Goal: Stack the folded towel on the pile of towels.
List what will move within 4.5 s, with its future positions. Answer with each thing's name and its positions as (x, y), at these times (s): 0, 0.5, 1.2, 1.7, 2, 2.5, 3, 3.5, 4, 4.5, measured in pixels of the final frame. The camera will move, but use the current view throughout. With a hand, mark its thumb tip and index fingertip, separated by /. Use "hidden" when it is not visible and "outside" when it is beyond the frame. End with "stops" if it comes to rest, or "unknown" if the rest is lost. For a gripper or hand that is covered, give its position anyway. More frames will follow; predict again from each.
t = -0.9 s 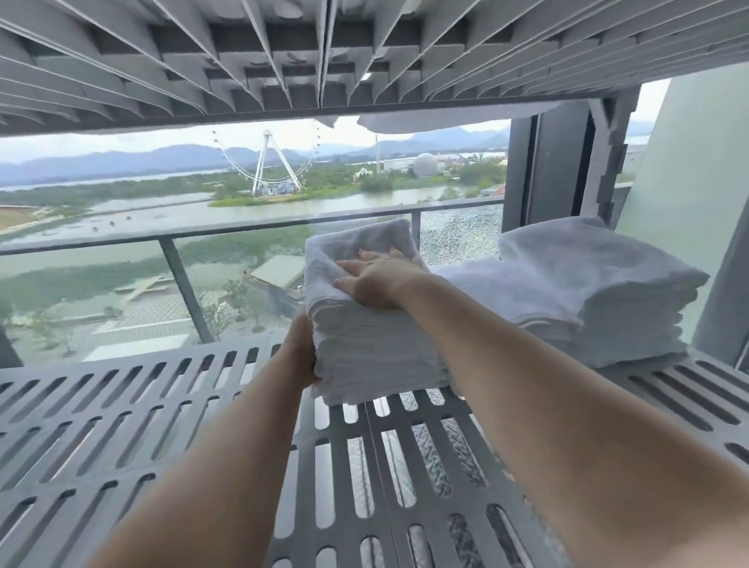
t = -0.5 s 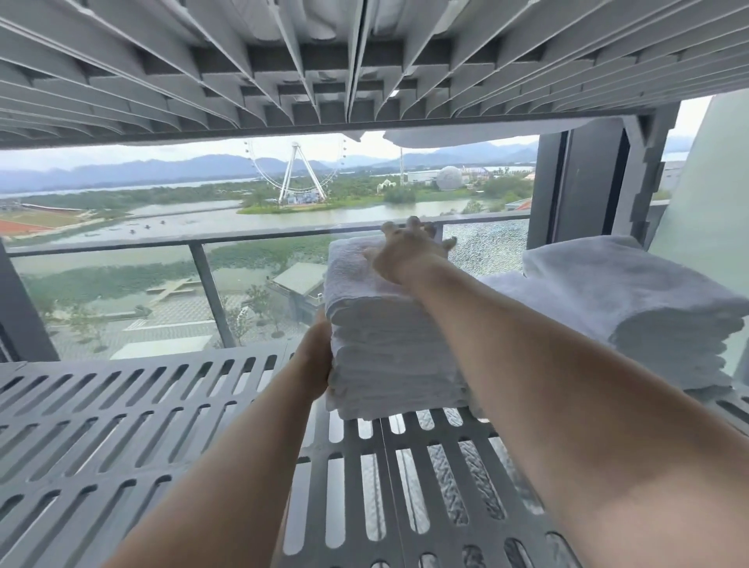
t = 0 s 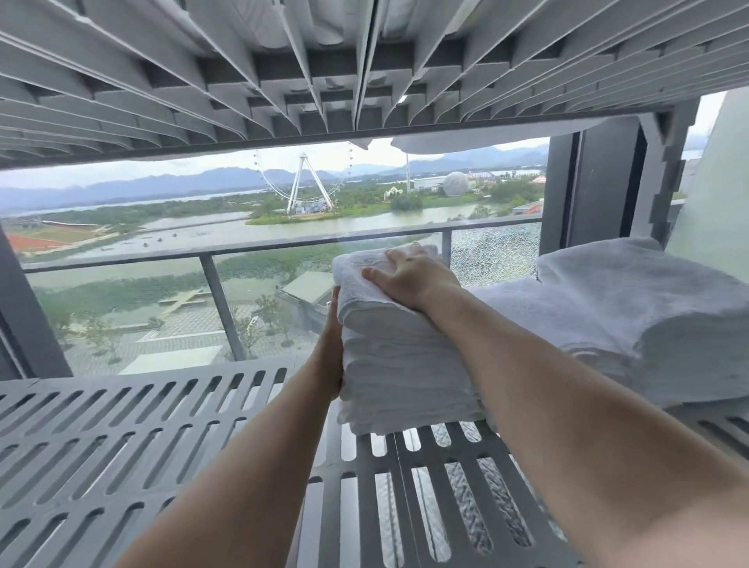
left hand: (342, 289)/(384, 309) (340, 309)/(373, 314) (346, 311)/(375, 327) (325, 299)/(347, 292) (345, 295)/(354, 286) (347, 301)/(365, 298) (328, 261)/(358, 271) (333, 323)/(364, 330) (339, 325)/(371, 339) (329, 325)/(361, 326)
right hand: (363, 268)/(389, 250) (375, 305)/(388, 284) (374, 356)/(393, 313) (383, 255)/(391, 255) (376, 249)/(390, 233) (402, 240)/(398, 226) (360, 250)/(376, 240) (366, 265)/(387, 248) (353, 268)/(367, 280) (351, 375)/(360, 306)

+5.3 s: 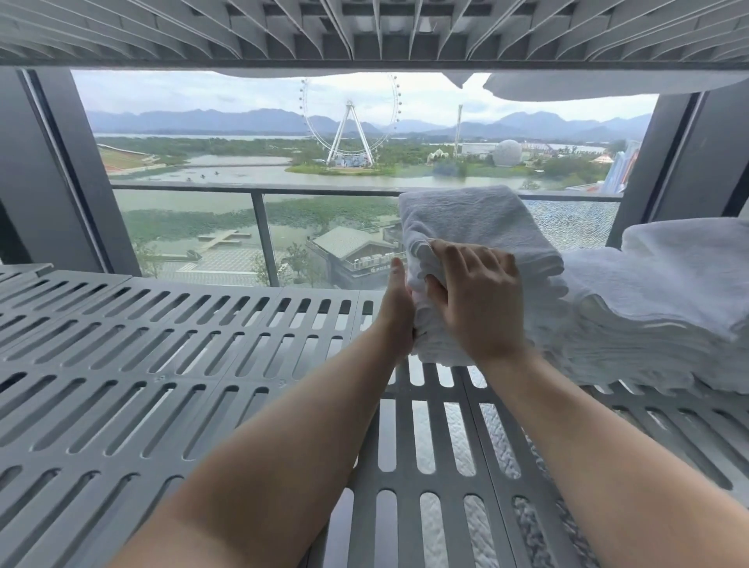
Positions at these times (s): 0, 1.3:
left hand: (400, 260)/(446, 278) (413, 250)/(458, 272)
right hand: (434, 270)/(440, 245) (446, 283)/(465, 248)

